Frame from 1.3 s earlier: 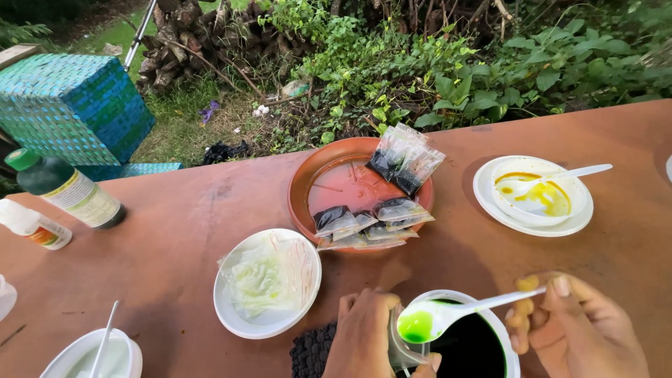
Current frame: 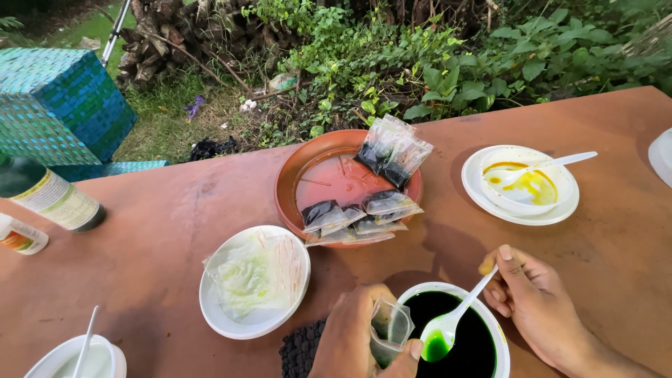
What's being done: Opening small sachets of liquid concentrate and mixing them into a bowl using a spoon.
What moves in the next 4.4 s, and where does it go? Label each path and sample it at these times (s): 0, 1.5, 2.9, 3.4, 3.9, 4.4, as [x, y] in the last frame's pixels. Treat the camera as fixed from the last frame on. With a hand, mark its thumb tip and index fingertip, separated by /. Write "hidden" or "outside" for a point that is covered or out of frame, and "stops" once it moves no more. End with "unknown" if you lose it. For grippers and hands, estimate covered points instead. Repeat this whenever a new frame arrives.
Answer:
white plastic spoon stained green: [457, 314] [466, 314] [453, 304] [465, 298] [478, 301] [450, 343]
small clear zip bag of green liquid: [390, 332] [409, 349] [393, 337] [404, 337] [406, 338] [409, 346]
left hand: [413, 346]/[393, 315] [454, 362]/[406, 316] [427, 354]/[396, 320] [434, 361]/[399, 311] [440, 364]/[401, 312] [446, 363]/[404, 313]
right hand: [501, 249]/[484, 277] [549, 266]/[518, 283] [504, 246]/[485, 272] [526, 237]/[503, 263] [554, 240]/[527, 265] [501, 370]/[495, 337]

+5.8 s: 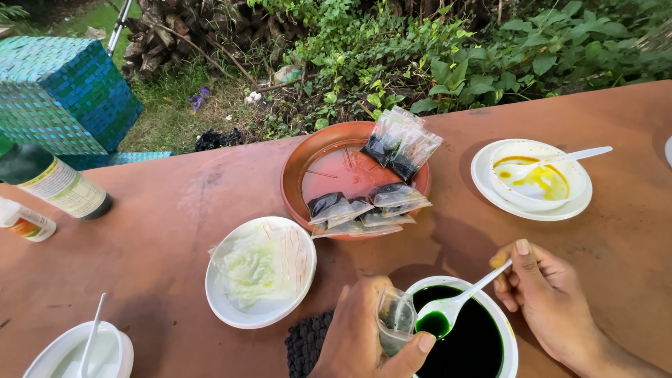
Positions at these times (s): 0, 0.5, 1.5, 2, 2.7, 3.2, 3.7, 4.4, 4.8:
white plastic spoon stained green: [460, 300] [464, 299] [474, 303] [494, 299] [466, 331] [473, 295] [462, 298] [466, 298] [484, 293]
small clear zip bag of green liquid: [396, 322] [396, 324] [398, 325] [414, 334] [413, 343] [392, 321] [395, 322] [399, 329] [405, 334]
left hand: [426, 336]/[393, 302] [425, 339]/[395, 305] [427, 342]/[397, 306] [447, 357]/[402, 310] [450, 360]/[402, 307] [422, 336]/[390, 306] [424, 338]/[396, 307] [430, 346]/[398, 311] [438, 352]/[395, 314]
right hand: [519, 243]/[495, 269] [524, 240]/[500, 268] [531, 241]/[510, 270] [575, 237]/[548, 257] [557, 358]/[534, 332] [545, 238]/[514, 265] [520, 245]/[497, 271] [530, 240]/[504, 267] [565, 236]/[537, 260]

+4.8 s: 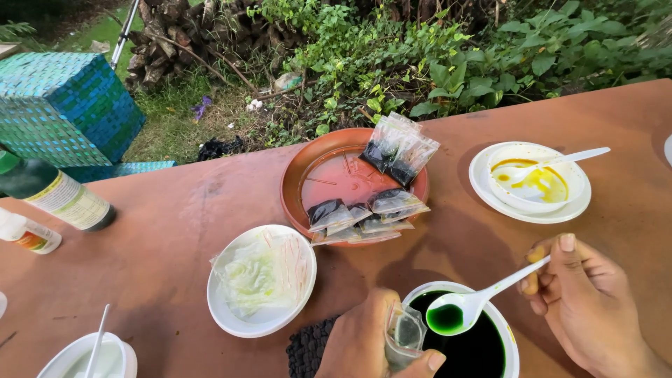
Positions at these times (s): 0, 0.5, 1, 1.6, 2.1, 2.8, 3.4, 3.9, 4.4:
white plastic spoon stained green: [484, 296] [476, 307] [481, 296] [459, 293] [461, 294] [485, 294] [468, 310] [465, 297] [464, 303]
small clear zip bag of green liquid: [404, 339] [411, 348] [404, 334] [395, 330] [397, 331] [409, 337] [407, 343] [384, 323] [389, 325]
left hand: [438, 357]/[395, 319] [446, 361]/[401, 314] [442, 353]/[394, 315] [428, 345]/[390, 310] [429, 345]/[390, 310] [446, 360]/[396, 313] [445, 359]/[397, 310] [417, 332]/[382, 305] [421, 339]/[385, 314]
right hand: [563, 237]/[536, 262] [572, 267]/[537, 274] [578, 251]/[543, 270] [521, 245]/[497, 268] [522, 245]/[498, 268] [573, 239]/[542, 260] [581, 293]/[543, 287] [525, 241]/[501, 265] [517, 245]/[498, 271]

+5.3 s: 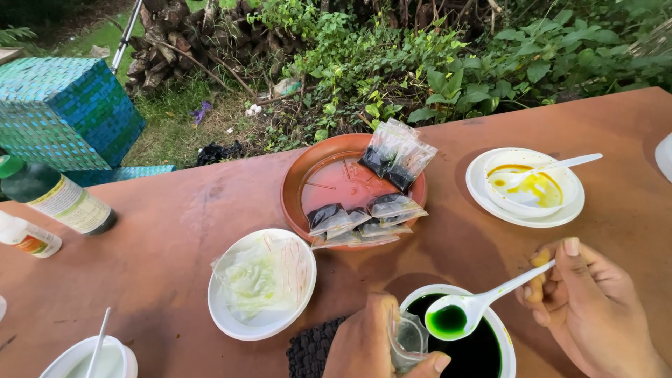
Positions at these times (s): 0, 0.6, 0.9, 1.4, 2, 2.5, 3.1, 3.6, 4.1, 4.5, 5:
white plastic spoon stained green: [485, 299] [462, 336] [489, 286] [465, 300] [461, 304] [474, 298] [468, 318] [482, 289] [460, 304] [462, 299] [466, 299]
small clear zip bag of green liquid: [407, 341] [414, 352] [401, 338] [387, 333] [389, 333] [402, 338] [413, 354] [403, 338] stops
left hand: [444, 360]/[394, 322] [444, 366]/[400, 323] [435, 354]/[391, 322] [422, 344]/[385, 322] [422, 347]/[386, 321] [433, 355]/[391, 327] [448, 367]/[396, 321] [441, 357]/[389, 324] [437, 351]/[386, 324] stops
right hand: [565, 243]/[537, 266] [525, 361]/[536, 337] [601, 253]/[558, 268] [524, 242]/[499, 269] [513, 247]/[492, 273] [540, 236]/[515, 265] [575, 303]/[534, 294] [560, 233]/[535, 257] [515, 250]/[493, 275] [524, 244]/[499, 270] [530, 243]/[504, 268]

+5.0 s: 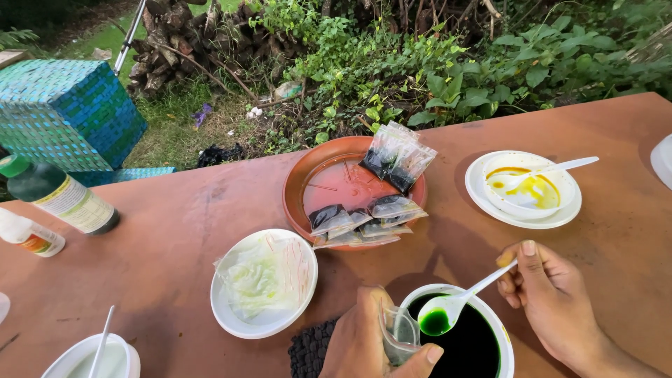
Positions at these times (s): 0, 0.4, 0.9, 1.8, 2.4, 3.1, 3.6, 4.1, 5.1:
white plastic spoon stained green: [464, 298] [480, 290] [458, 338] [461, 300] [464, 300] [484, 296] [466, 311] [459, 322] [459, 299]
small clear zip bag of green liquid: [399, 335] [405, 339] [412, 351] [399, 334] [402, 337] [407, 338] [408, 346] [407, 345] [349, 322]
left hand: [436, 348]/[387, 322] [443, 359]/[391, 322] [447, 367]/[398, 321] [432, 347]/[386, 325] [446, 358]/[387, 319] [443, 358]/[396, 321] [443, 361]/[398, 320] [442, 356]/[397, 315] [356, 314]/[352, 295]
right hand: [527, 243]/[501, 268] [559, 236]/[534, 258] [546, 327]/[518, 333] [519, 246]/[496, 272] [524, 242]/[502, 269] [562, 237]/[536, 261] [553, 271]/[520, 278] [556, 312]/[521, 307] [508, 251]/[493, 267]

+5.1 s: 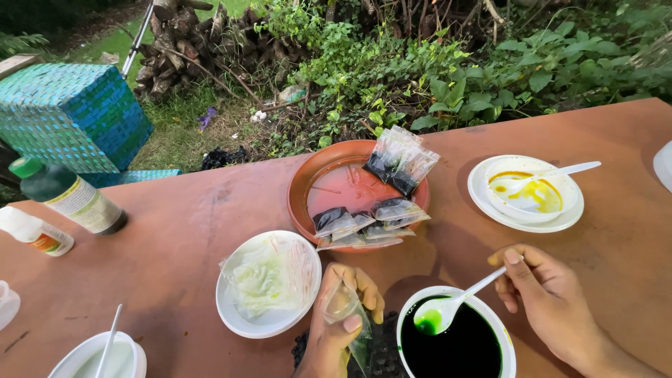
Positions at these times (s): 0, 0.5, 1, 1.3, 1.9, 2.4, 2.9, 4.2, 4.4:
white plastic spoon stained green: [459, 300] [455, 312] [454, 329] stops
small clear zip bag of green liquid: [351, 321] [241, 357] outside [341, 331] [348, 321] [352, 320] [344, 322] [400, 172] hidden
left hand: [358, 312]/[354, 295] [206, 357]/[269, 314] outside/[265, 314] [370, 342]/[324, 267] [314, 306]/[321, 313] [337, 308]/[341, 297] [339, 306]/[343, 300] [287, 354]/[273, 304] [301, 353]/[281, 306]
right hand: [509, 253]/[494, 269] [486, 275]/[489, 279] unknown

